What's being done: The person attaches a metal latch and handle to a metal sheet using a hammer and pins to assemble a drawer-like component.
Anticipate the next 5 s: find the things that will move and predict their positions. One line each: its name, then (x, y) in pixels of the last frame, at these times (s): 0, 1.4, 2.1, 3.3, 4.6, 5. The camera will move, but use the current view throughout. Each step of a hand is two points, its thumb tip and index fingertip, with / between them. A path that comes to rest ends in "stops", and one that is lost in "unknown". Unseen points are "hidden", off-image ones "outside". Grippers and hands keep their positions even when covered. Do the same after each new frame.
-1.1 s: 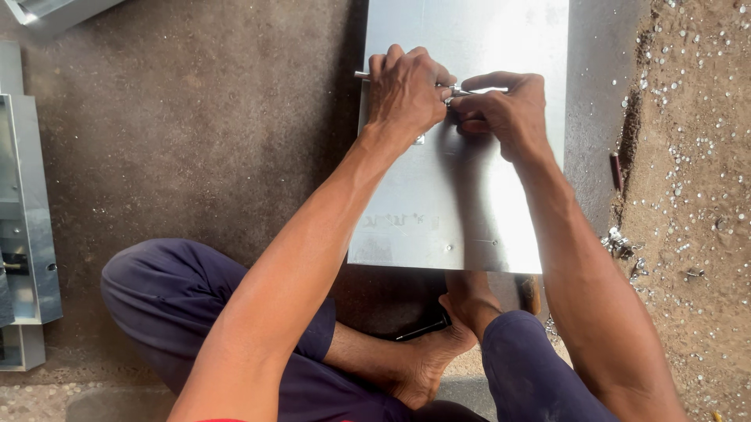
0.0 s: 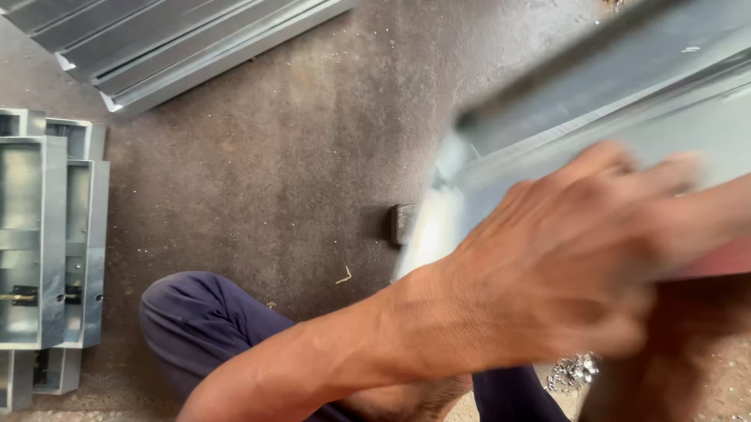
galvanized sheet metal tray panel: (575, 152) (439, 164) (403, 112) (411, 159) (441, 155) (441, 147)
wooden-handled hammer: hidden (532, 276) hidden (490, 217) (555, 183) (555, 177)
metal bolt latch: hidden (467, 244) (425, 180) (441, 267) (463, 271) (467, 258)
left hand: (589, 285)/(711, 183) (387, 200)/(412, 188) (370, 140)/(394, 130) (393, 199)/(414, 193) (407, 214)/(431, 210) (410, 230)/(428, 221)
right hand: (554, 178)/(535, 170) (496, 213)/(467, 217) (438, 193)/(464, 168) (508, 264)/(503, 286) (521, 247)/(548, 237) (515, 241)/(536, 236)

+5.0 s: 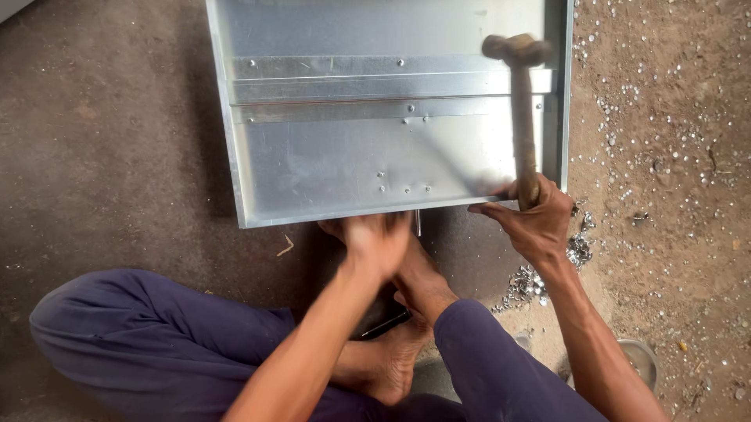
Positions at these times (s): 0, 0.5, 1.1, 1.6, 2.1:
galvanized sheet metal tray panel: (393, 94) (416, 91) (424, 101) (437, 109) outside
wooden-handled hammer: (523, 127) (455, 181) (466, 193) (503, 240) (470, 211)
left hand: (364, 197)/(384, 183) (374, 204)/(432, 151) (377, 205)/(433, 154) (377, 202)/(440, 162) outside
right hand: (480, 202)/(502, 194) (482, 234)/(469, 247) (481, 230)/(476, 246) (493, 280)/(493, 286) (479, 250)/(493, 240)

